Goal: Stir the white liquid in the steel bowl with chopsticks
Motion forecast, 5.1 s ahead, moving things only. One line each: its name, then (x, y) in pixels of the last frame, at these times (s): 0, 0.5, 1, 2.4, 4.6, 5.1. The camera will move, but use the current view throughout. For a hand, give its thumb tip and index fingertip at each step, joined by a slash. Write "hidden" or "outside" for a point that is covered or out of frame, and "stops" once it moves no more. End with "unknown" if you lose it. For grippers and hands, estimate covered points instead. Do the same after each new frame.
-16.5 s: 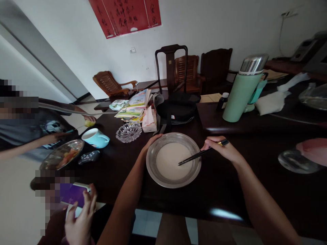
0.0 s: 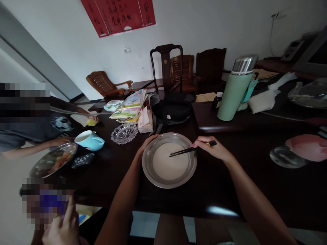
pair of black chopsticks: (193, 149) (195, 149) (197, 152) (195, 148) (199, 155) (192, 155)

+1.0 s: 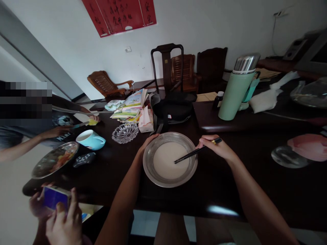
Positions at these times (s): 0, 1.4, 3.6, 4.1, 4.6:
left hand: (73, 223)/(77, 203) (91, 223)/(100, 201) unknown

